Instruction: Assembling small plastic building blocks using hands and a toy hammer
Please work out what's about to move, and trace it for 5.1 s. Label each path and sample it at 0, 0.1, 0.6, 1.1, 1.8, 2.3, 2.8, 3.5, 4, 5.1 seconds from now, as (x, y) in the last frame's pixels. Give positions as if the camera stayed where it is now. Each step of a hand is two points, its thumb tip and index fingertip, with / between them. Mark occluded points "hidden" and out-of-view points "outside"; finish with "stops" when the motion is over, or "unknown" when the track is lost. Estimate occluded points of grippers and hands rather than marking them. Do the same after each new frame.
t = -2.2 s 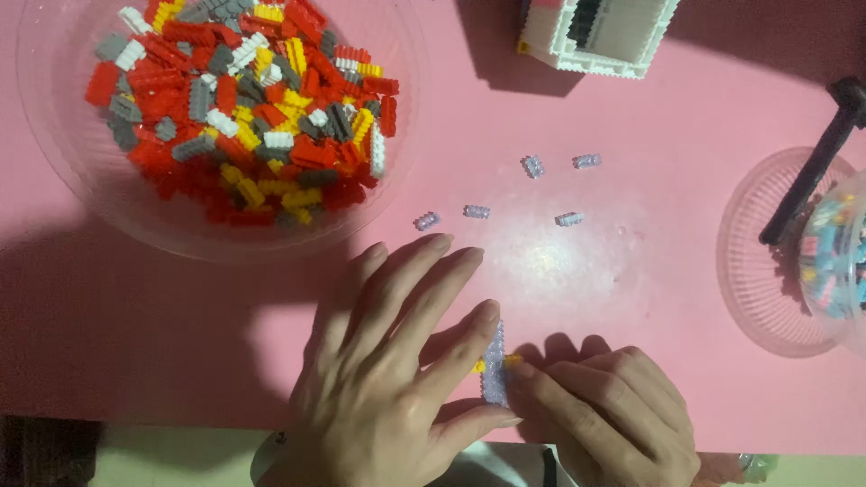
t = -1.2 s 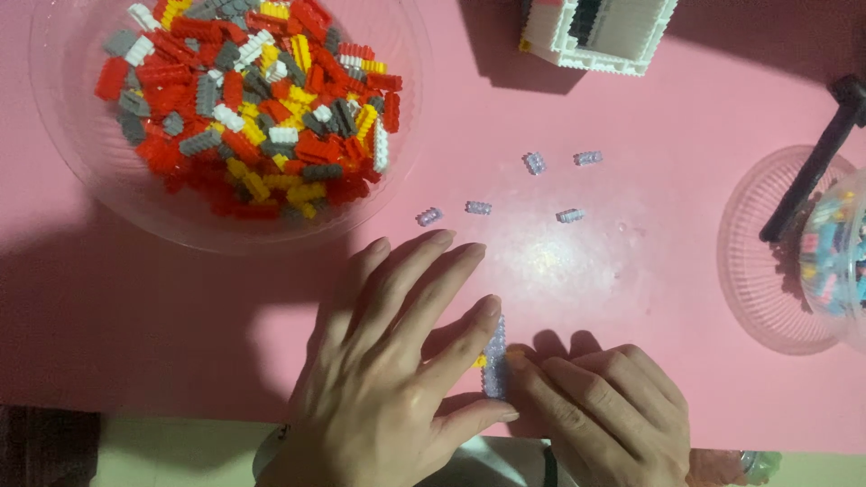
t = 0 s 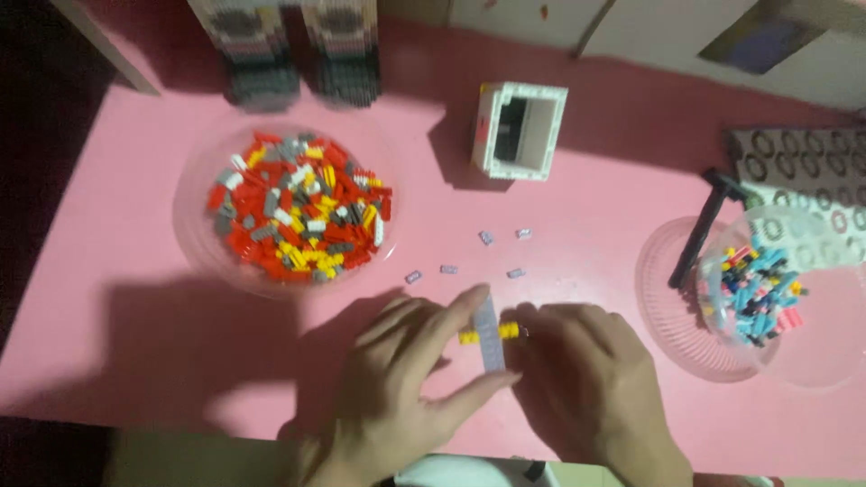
long translucent blue plate: (486, 315) (494, 280) (553, 166) (521, 223) (509, 224) (509, 236) (499, 234) (503, 229) (495, 209) (505, 228)
short translucent blue plate: (492, 354) (505, 321) (573, 210) (570, 232) (557, 228) (555, 238) (542, 234) (545, 229) (566, 217) hidden
small yellow brick: (468, 337) (479, 304) (542, 201) (536, 248) (528, 245) (527, 255) (515, 250) (520, 245) (517, 223) (524, 247)
small yellow brick: (509, 330) (520, 294) (585, 183) (552, 216) (539, 215) (534, 227) (522, 224) (527, 219) (519, 197) (531, 223)
small translucent blue brick: (489, 334) (500, 300) (562, 192) (544, 231) (533, 230) (531, 240) (519, 237) (523, 232) (518, 211) (528, 236)
left hand: (517, 370)/(481, 293) (526, 336)/(491, 256) (587, 272)/(558, 136) (537, 234)/(539, 229) (527, 229)/(516, 243) (526, 245)/(517, 245) (514, 238)/(507, 240) (518, 233)/(506, 239) (509, 218)/(511, 209) (515, 231)/(509, 241)
right hand: (517, 350)/(517, 318) (550, 311)/(542, 299) (567, 222)/(560, 230) (557, 239)/(552, 248) (545, 235)/(539, 245) (541, 245)/(535, 251) (528, 243)/(529, 250) (534, 237)/(532, 246) (561, 222)/(564, 220) (530, 234)/(531, 241)

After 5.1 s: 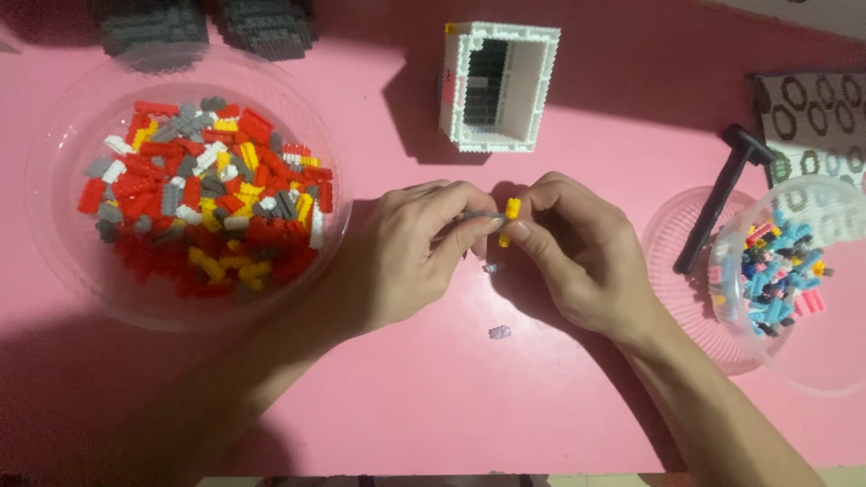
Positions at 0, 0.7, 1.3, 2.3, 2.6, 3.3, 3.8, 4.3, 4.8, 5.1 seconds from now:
long translucent blue plate: (480, 216) (490, 222) (511, 240) (488, 246) (484, 247) (475, 251) stops
small yellow brick: (505, 239) (505, 250) (554, 215) (527, 193) (506, 203) (500, 220) (504, 232) (502, 206) (519, 224) (517, 261)
small yellow brick: (513, 208) (513, 225) (582, 179) (572, 191) (550, 199) (537, 222) (540, 223) (544, 224) (551, 215) (571, 188)
small translucent blue brick: (509, 225) (509, 238) (567, 198) (548, 192) (527, 201) (518, 220) (523, 219) (530, 218) (535, 212) (556, 183)
left hand: (493, 220)/(485, 231) (496, 229)/(493, 232) (517, 243)/(510, 236) (498, 238)/(487, 238) (504, 236)/(467, 244) (505, 217)/(492, 218) (501, 231)/(482, 240) (512, 210)/(497, 215) (518, 229)/(506, 227) (514, 286)/(488, 303)
right hand: (512, 222)/(513, 230) (510, 236)/(510, 239) (579, 191)/(574, 193) (550, 201)/(563, 188) (538, 217)/(541, 190) (532, 229)/(521, 211) (528, 228)/(540, 243) (526, 232)/(539, 221) (543, 223)/(546, 232) (571, 193)/(583, 216)

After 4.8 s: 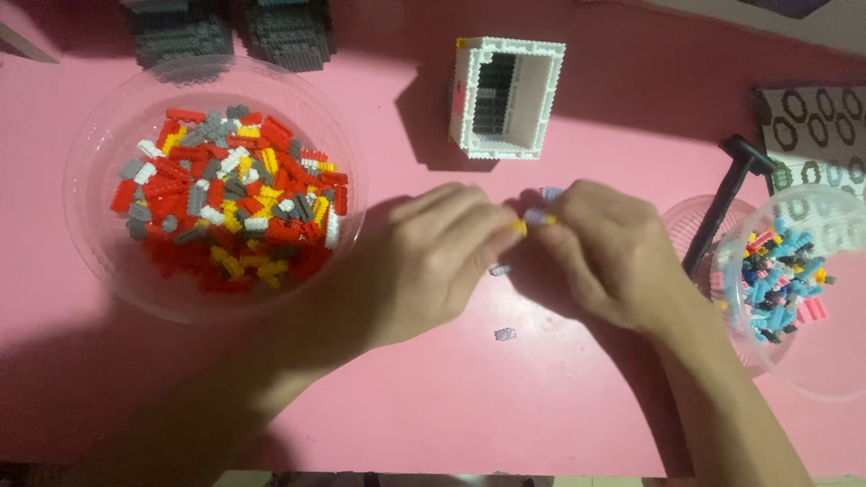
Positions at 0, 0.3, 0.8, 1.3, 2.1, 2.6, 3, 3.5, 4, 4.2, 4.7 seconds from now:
small yellow brick: (520, 227) (518, 263) (516, 312) (506, 307) stops
small yellow brick: (551, 219) (570, 194) (559, 213) (530, 249) (562, 262) (560, 214) (553, 216) (544, 216) (573, 195) (556, 285) (523, 403)
tiny yellow brick: hidden hidden hidden hidden hidden hidden hidden hidden (302, 322) (419, 392) (454, 374)
small translucent blue brick: (536, 216) (556, 190) (543, 205) (513, 242) hidden hidden (408, 223) stops
left hand: (517, 231)/(506, 229) (515, 287)/(489, 304) (527, 291)/(479, 298) (512, 241)/(508, 244) (525, 244)/(513, 240) (451, 253)/(418, 262) (206, 269)/(196, 251) (183, 245)/(151, 275) (293, 334)/(287, 326) (425, 386)/(412, 388) (472, 379)/(444, 376)
right hand: (542, 227)/(546, 236) (570, 198)/(582, 221) (552, 218)/(586, 237) (513, 262)/(526, 251) (566, 265)/(561, 285) (574, 214)/(565, 247) (565, 218)/(556, 241) (550, 217)/(549, 244) (578, 199)/(563, 212) (552, 300)/(551, 295) (531, 408)/(533, 419)

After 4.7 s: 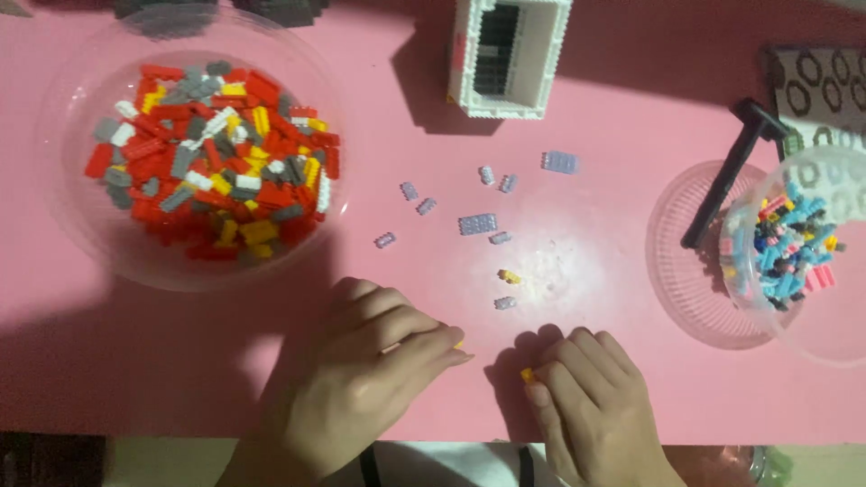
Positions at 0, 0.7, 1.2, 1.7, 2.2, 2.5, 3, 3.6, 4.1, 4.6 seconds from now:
small yellow brick: (528, 375) (524, 373) (516, 374) (524, 362) (522, 361) (516, 362) (508, 367) stops
tiny yellow brick: (459, 344) (428, 355) hidden hidden hidden hidden hidden hidden hidden hidden
small yellow brick: hidden hidden hidden hidden hidden (226, 210) (437, 336) (448, 335) (457, 353) (468, 359)
left hand: (477, 349)/(448, 345) (427, 359)/(420, 351) (87, 148)/(118, 115) (190, 186)/(194, 218) (201, 184)/(194, 197) (204, 218)/(155, 177) (421, 330)/(426, 356) (454, 363)/(442, 331) (443, 334)/(447, 351) (449, 340)/(461, 350)
right hand: (537, 379)/(538, 390) (531, 373)/(540, 396) (513, 354)/(509, 368) (527, 342)/(514, 345) (528, 334)/(508, 345) (509, 345)/(510, 349) (509, 355)/(526, 376) (482, 389)/(524, 368) (499, 376)/(499, 357) (488, 396)/(504, 351)

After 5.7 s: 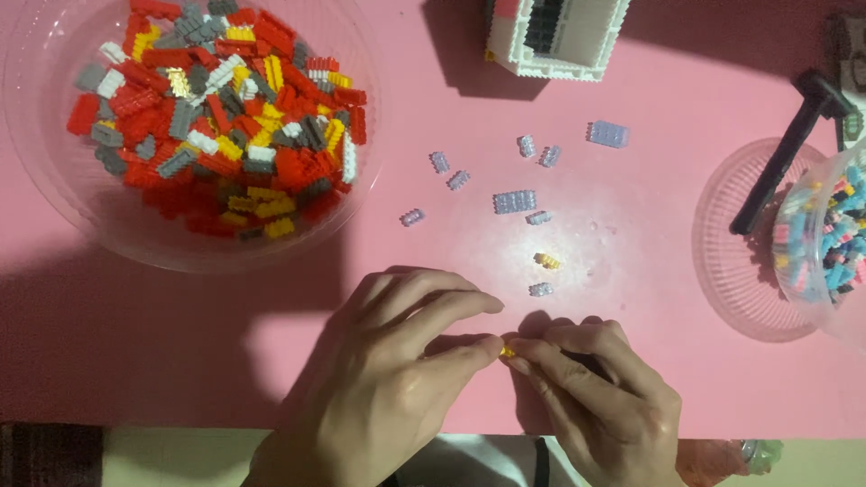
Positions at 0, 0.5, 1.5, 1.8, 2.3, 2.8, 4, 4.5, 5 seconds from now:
small yellow brick: (547, 261) (547, 261) (532, 339) (527, 362) (517, 353) (507, 349) (496, 311) (494, 306) (516, 327)
small yellow brick: (509, 353) (511, 349) (503, 327) (506, 345) (503, 345) (498, 344) (489, 331) (485, 325) (505, 336)
small yellow brick: (499, 349) (496, 342) (489, 328) (493, 345) (492, 344) (491, 342) (480, 351) (473, 344) (493, 345)
left hand: (491, 335)/(498, 337) (484, 333)/(503, 335) (484, 320)/(478, 334) (469, 336)/(487, 343) (486, 329)/(489, 330) (477, 313)/(492, 328) (506, 348)/(462, 363) (498, 356)/(495, 285) (497, 333)/(481, 337)
right hand: (518, 369)/(518, 340) (515, 379)/(521, 335) (581, 272)/(577, 247) (522, 386)/(532, 348) (530, 364)/(524, 338) (518, 360)/(512, 338) (560, 226)/(560, 210) (530, 359)/(545, 338) (545, 233)/(556, 183)

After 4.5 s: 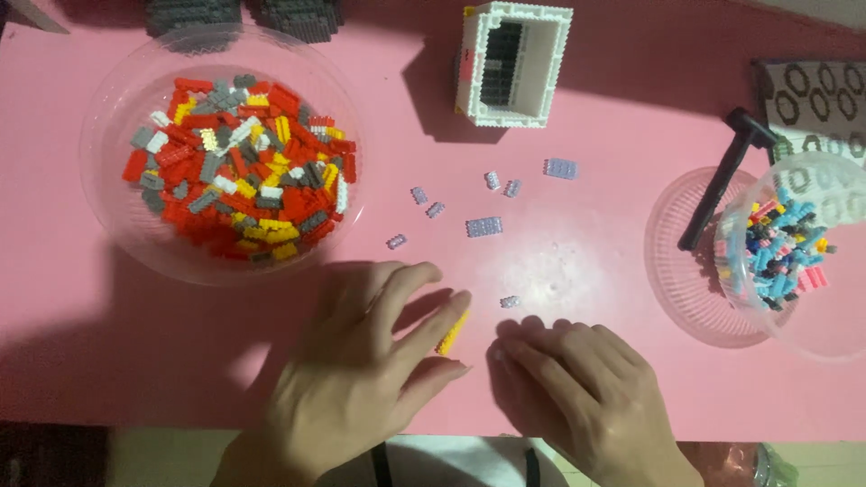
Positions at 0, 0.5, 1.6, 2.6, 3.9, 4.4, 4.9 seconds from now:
long translucent blue plate: (484, 227) (485, 229) (485, 364) stops
small yellow brick: (463, 318) (477, 335) (460, 332) (457, 332) stops
small yellow brick: (453, 333) (465, 339) (455, 350) stops
left hand: (467, 361)/(459, 298) (458, 336)/(446, 340) (451, 374)/(470, 304) (455, 379)/(462, 312) (462, 374)/(462, 314) (466, 377)/(462, 316) (461, 391)/(454, 318)
right hand: (496, 364)/(504, 342) (493, 252)/(497, 212) (484, 371)/(480, 338) (469, 367)/(471, 333) (461, 366)/(465, 342) (473, 377)/(484, 332) (596, 330)/(598, 304)

